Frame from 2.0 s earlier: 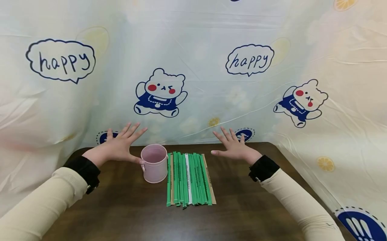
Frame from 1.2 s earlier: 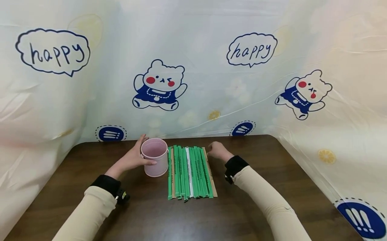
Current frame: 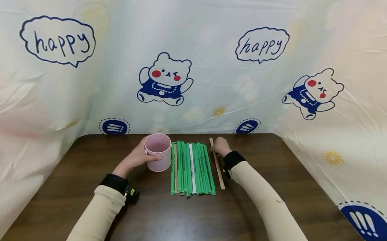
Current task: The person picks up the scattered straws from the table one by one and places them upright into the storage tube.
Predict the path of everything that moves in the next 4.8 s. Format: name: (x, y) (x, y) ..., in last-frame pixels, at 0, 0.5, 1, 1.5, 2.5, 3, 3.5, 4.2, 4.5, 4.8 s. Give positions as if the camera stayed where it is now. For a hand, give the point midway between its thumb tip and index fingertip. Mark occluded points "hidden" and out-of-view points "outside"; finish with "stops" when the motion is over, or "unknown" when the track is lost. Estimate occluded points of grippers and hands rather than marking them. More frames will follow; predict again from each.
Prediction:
brown paper-wrapped straw: (216, 163) (215, 134) (182, 107) (160, 122) (160, 133) (163, 134) (157, 134) stops
right hand: (208, 149) (208, 114) (179, 86) (155, 106) (155, 120) (158, 121) (166, 118) (199, 139) (202, 153) (202, 154)

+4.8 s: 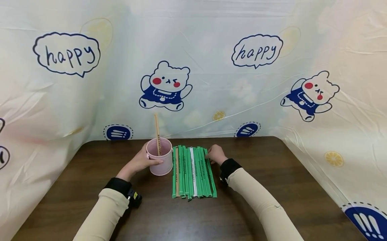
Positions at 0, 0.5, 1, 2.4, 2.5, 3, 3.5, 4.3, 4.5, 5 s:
green paper-wrapped straw: (211, 172) (212, 172) (214, 172) (177, 111) (173, 115) (165, 132) (163, 138) stops
right hand: (203, 157) (203, 156) (203, 156) (173, 93) (170, 96) (159, 117) (157, 126) (159, 126) (168, 125) (189, 134)

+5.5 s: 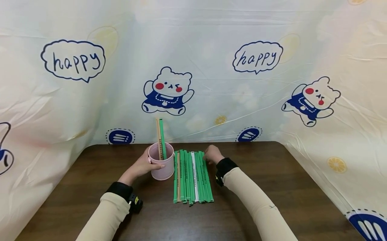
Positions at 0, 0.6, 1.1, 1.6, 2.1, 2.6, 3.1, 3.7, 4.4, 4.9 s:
green paper-wrapped straw: (208, 177) (209, 176) (210, 176) (213, 175) (214, 169) (212, 153) (205, 133) (185, 118) (171, 129) (168, 139)
right hand: (200, 158) (202, 160) (201, 160) (204, 160) (207, 152) (206, 133) (201, 113) (183, 97) (166, 110) (162, 125)

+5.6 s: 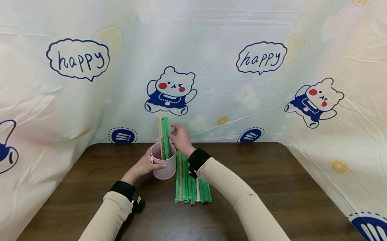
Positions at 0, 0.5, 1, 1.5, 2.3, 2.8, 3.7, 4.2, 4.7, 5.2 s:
green paper-wrapped straw: (207, 177) (207, 177) (207, 177) (208, 177) (211, 160) (187, 112) (170, 136) (169, 138) stops
right hand: (165, 129) (182, 136) (196, 154) (200, 160) (199, 138) (186, 94) (165, 124) (164, 126) (164, 130) (193, 152)

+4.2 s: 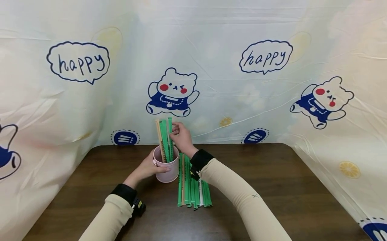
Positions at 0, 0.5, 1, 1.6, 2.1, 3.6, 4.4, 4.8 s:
green paper-wrapped straw: (207, 179) (207, 179) (207, 179) (210, 179) (212, 166) (174, 137) (172, 141) (171, 142)
right hand: (166, 128) (166, 132) (195, 154) (200, 164) (200, 149) (168, 122) (166, 128) (168, 130)

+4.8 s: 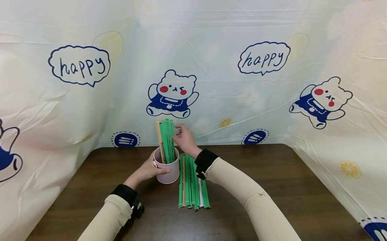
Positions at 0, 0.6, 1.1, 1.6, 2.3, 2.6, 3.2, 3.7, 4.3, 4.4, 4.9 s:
green paper-wrapped straw: (205, 184) (205, 184) (204, 181) (205, 181) (197, 141) (185, 117) (174, 140) (172, 143) stops
right hand: (168, 131) (193, 156) (198, 162) (196, 164) (195, 123) (187, 100) (169, 125) (167, 132) (186, 145) (191, 151) (195, 165)

